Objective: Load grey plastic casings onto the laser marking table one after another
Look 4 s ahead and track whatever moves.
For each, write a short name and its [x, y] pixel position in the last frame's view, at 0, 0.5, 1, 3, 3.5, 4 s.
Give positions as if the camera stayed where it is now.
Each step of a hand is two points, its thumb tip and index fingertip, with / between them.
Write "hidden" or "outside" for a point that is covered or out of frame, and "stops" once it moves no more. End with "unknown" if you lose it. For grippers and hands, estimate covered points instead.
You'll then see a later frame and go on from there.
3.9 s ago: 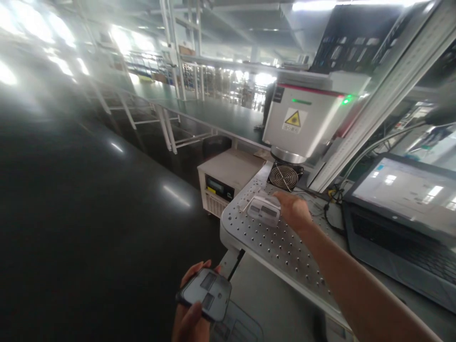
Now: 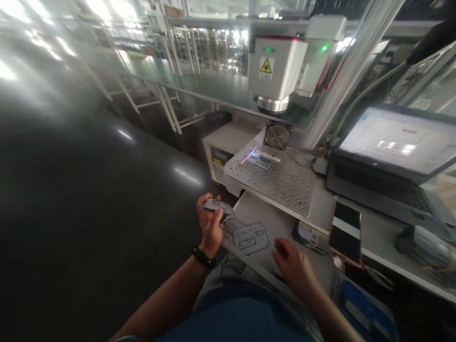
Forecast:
grey plastic casing with dark outline: [251, 237] [243, 239] [240, 237] [232, 232] [234, 233] [235, 234]
right hand: [276, 252]/[274, 242] [257, 244]/[260, 234] [247, 240]/[246, 229] [247, 246]/[247, 230] unknown

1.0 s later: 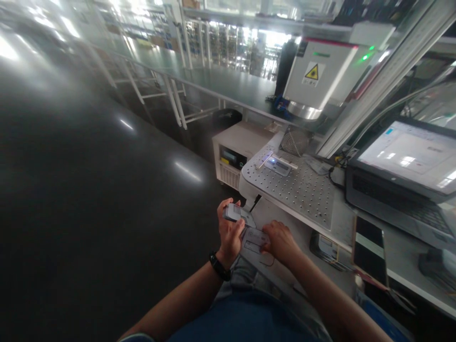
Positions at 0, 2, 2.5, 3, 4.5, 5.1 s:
grey plastic casing with dark outline: [256, 245] [248, 240] [250, 241] stops

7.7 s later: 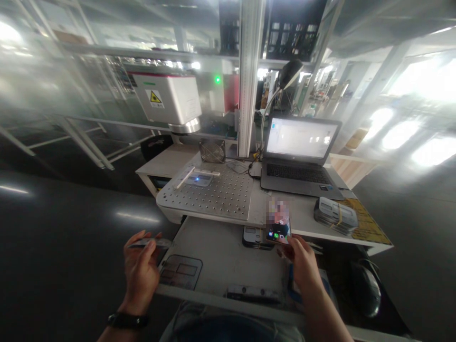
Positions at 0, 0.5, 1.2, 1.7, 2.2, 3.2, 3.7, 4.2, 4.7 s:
right hand: [286, 236]/[284, 236] [295, 232]/[287, 234] stops

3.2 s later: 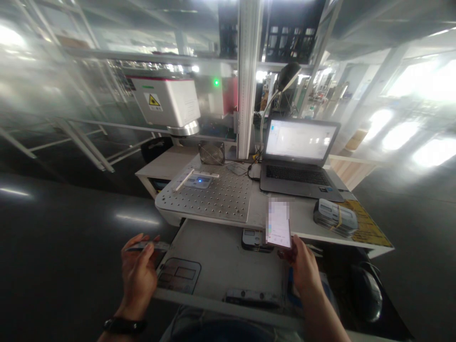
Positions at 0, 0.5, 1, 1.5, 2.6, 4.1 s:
stack of grey plastic casings: [148, 248] [148, 248] [145, 249] [156, 245] stops
left hand: [153, 243]/[141, 236] [153, 242]/[142, 235] [162, 241]/[138, 236] [176, 237]/[151, 232] [178, 236]/[154, 230] [177, 235]/[150, 230]
right hand: [294, 235]/[287, 236] [294, 235]/[287, 237] [294, 235]/[287, 237] [295, 235]/[287, 237] [295, 236]/[284, 236] [291, 245]/[285, 240]

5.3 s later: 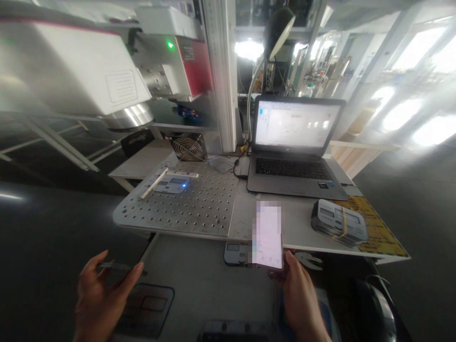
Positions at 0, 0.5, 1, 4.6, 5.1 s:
left hand: [145, 262]/[108, 253] [138, 263]/[104, 257] [140, 259]/[102, 255] [141, 262]/[108, 265] [141, 262]/[110, 265]

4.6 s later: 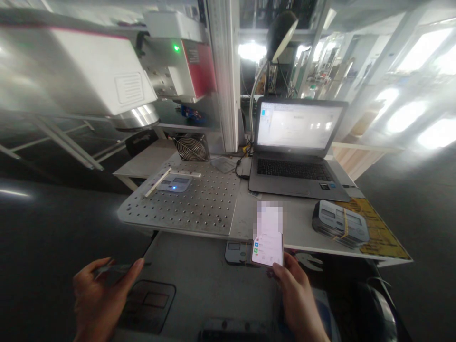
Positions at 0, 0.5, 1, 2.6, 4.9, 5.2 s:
stack of grey plastic casings: [118, 269] [119, 268] [120, 267] hidden [118, 299] [134, 288]
right hand: [276, 261]/[272, 250] [275, 262]/[272, 250] [275, 264]/[271, 250] [283, 273]/[293, 259] unknown

